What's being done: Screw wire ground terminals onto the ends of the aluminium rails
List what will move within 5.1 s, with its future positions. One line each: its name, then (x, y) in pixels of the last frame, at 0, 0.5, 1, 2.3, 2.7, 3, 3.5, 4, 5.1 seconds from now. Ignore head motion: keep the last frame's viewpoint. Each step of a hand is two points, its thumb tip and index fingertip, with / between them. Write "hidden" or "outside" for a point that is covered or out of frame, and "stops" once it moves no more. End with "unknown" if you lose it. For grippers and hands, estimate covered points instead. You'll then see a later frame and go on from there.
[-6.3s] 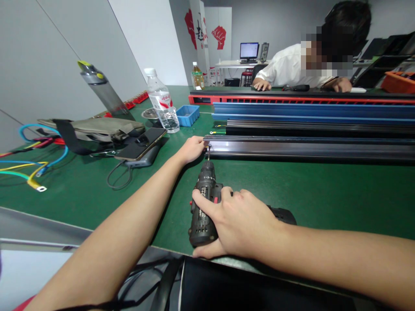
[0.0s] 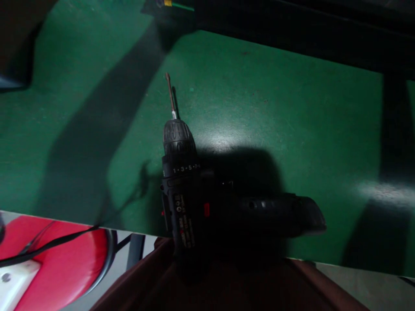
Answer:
blue aluminium rail: hidden hidden (329, 60) (317, 90) (313, 87) (318, 80) (317, 78) stops
yellow-green ground wire with ring terminal: hidden hidden (217, 35) (85, 20) (137, 49) (133, 45) (134, 58) (134, 70) (133, 76)

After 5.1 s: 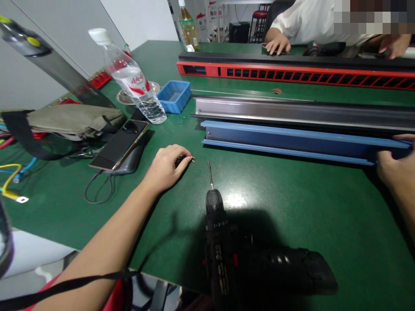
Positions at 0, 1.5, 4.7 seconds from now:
left hand: (191, 158)/(191, 159) (201, 164)/(199, 164) (185, 160)/(188, 156)
right hand: (377, 148)/(391, 136) (279, 274)/(262, 237) unknown

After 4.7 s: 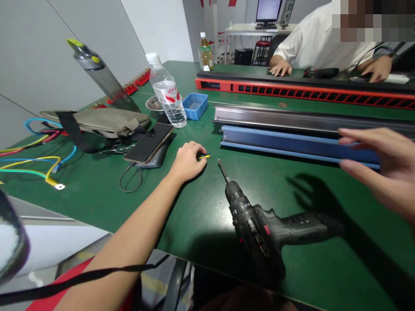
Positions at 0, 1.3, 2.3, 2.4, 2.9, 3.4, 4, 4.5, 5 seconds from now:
black cordless drill: (266, 231) (266, 231) (249, 217) (250, 218) (252, 221) (252, 223) (250, 222) (242, 224) (222, 224)
blue aluminium rail: (313, 147) (331, 163) (334, 182) (334, 182) (334, 182) (334, 182) (334, 182) (334, 182) (340, 183)
yellow-green ground wire with ring terminal: (205, 157) (214, 150) (213, 146) (214, 148) stops
left hand: (203, 158)/(205, 155) (214, 153)/(213, 156) (215, 148)/(215, 149) (215, 147)/(215, 150) (214, 151)/(212, 156) (215, 151)/(212, 156) (215, 151)/(211, 156) (214, 153)/(211, 156) (213, 147)/(212, 153)

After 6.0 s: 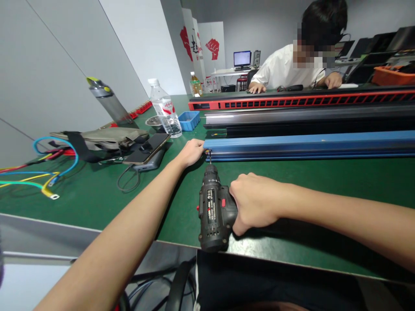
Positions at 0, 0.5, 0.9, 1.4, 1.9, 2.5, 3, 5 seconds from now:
blue aluminium rail: (308, 146) (307, 147) (307, 146) (306, 146) (307, 144) (308, 144) (308, 144) (323, 144)
right hand: (234, 237)/(238, 211) (236, 232)/(240, 211) (234, 226)/(239, 207) (235, 230)/(238, 207) stops

